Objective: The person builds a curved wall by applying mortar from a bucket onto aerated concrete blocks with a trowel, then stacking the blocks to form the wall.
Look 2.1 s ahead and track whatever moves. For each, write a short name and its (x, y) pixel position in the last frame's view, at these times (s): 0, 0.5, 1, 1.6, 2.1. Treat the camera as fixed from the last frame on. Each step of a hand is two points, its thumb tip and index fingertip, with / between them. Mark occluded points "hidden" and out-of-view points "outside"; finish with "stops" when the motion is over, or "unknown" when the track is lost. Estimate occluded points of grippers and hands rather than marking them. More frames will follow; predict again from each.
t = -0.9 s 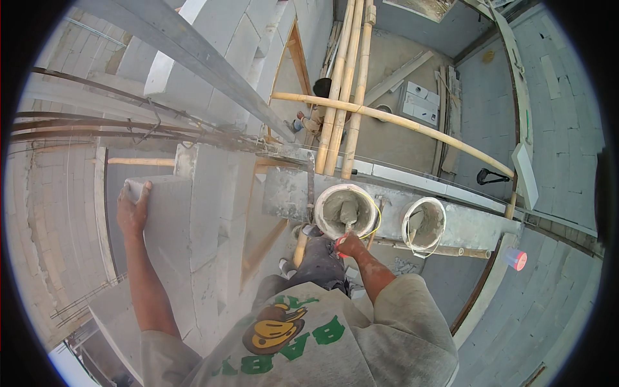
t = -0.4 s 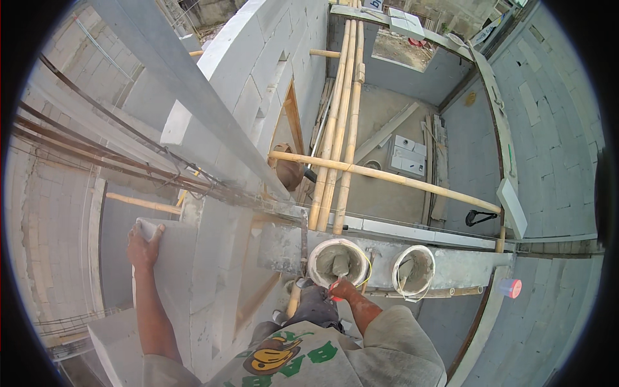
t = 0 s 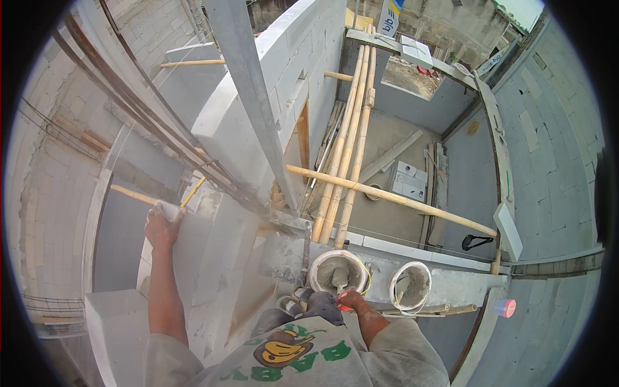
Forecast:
red tape measure: (344, 302) (346, 292) (275, 312) (280, 310) (260, 326)
left hand: (184, 212)/(157, 206) (233, 249)/(215, 236) (270, 308)/(271, 304) (284, 315)/(281, 310) (264, 324)/(259, 320)
right hand: (337, 306)/(349, 294) (337, 296)/(349, 283) (271, 325)/(281, 308) (278, 326)/(288, 308) (349, 309)/(359, 309)

